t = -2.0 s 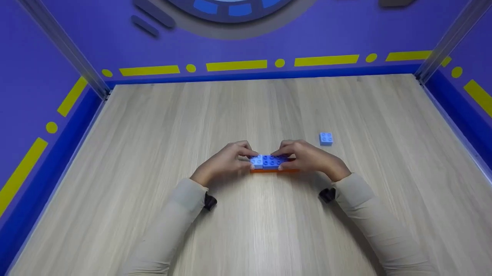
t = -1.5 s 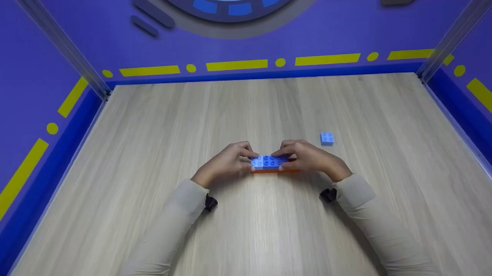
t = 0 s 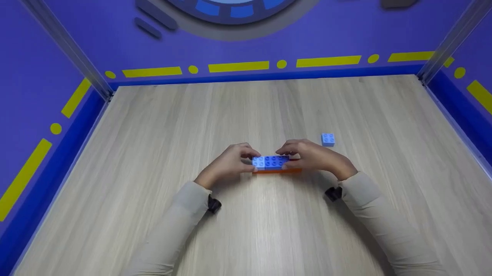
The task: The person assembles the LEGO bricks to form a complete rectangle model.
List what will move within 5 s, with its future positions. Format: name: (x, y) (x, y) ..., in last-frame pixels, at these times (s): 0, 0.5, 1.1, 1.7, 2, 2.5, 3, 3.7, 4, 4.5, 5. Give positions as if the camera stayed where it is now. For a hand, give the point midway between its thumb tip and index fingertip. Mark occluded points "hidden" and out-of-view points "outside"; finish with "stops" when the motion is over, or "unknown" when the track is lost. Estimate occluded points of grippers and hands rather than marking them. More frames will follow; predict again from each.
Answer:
small light blue square brick: (328, 140) (328, 140) (328, 140) (328, 140) (328, 140) (327, 139) (327, 140) (324, 143) (321, 144) (317, 147) (312, 148)
right hand: (283, 163) (292, 156) (306, 147) (323, 142) (327, 142) (329, 143) (330, 143) (327, 146) (325, 147) (321, 149) (316, 151)

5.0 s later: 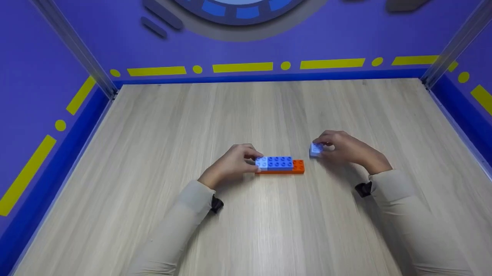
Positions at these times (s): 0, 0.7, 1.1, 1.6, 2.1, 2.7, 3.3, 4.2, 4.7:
small light blue square brick: (316, 150) (311, 152) (307, 154) (304, 156) (301, 158) (299, 162) stops
right hand: (319, 152) (313, 155) (311, 157) (308, 160) (304, 163) (303, 164) stops

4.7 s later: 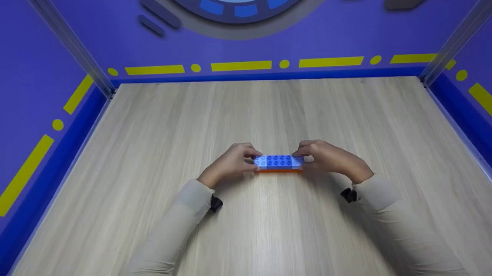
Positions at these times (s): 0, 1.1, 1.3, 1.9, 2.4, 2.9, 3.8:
small light blue square brick: (297, 162) (297, 162) (297, 162) (297, 162) (297, 155) (296, 138) (295, 131)
orange and blue brick assembly: (278, 164) (279, 164) (278, 164) (279, 164) (278, 158) (278, 143) (278, 136)
left hand: (264, 166) (264, 166) (264, 166) (263, 166) (262, 157) (259, 141) (261, 138)
right hand: (300, 165) (298, 165) (298, 165) (299, 165) (301, 157) (301, 140) (300, 132)

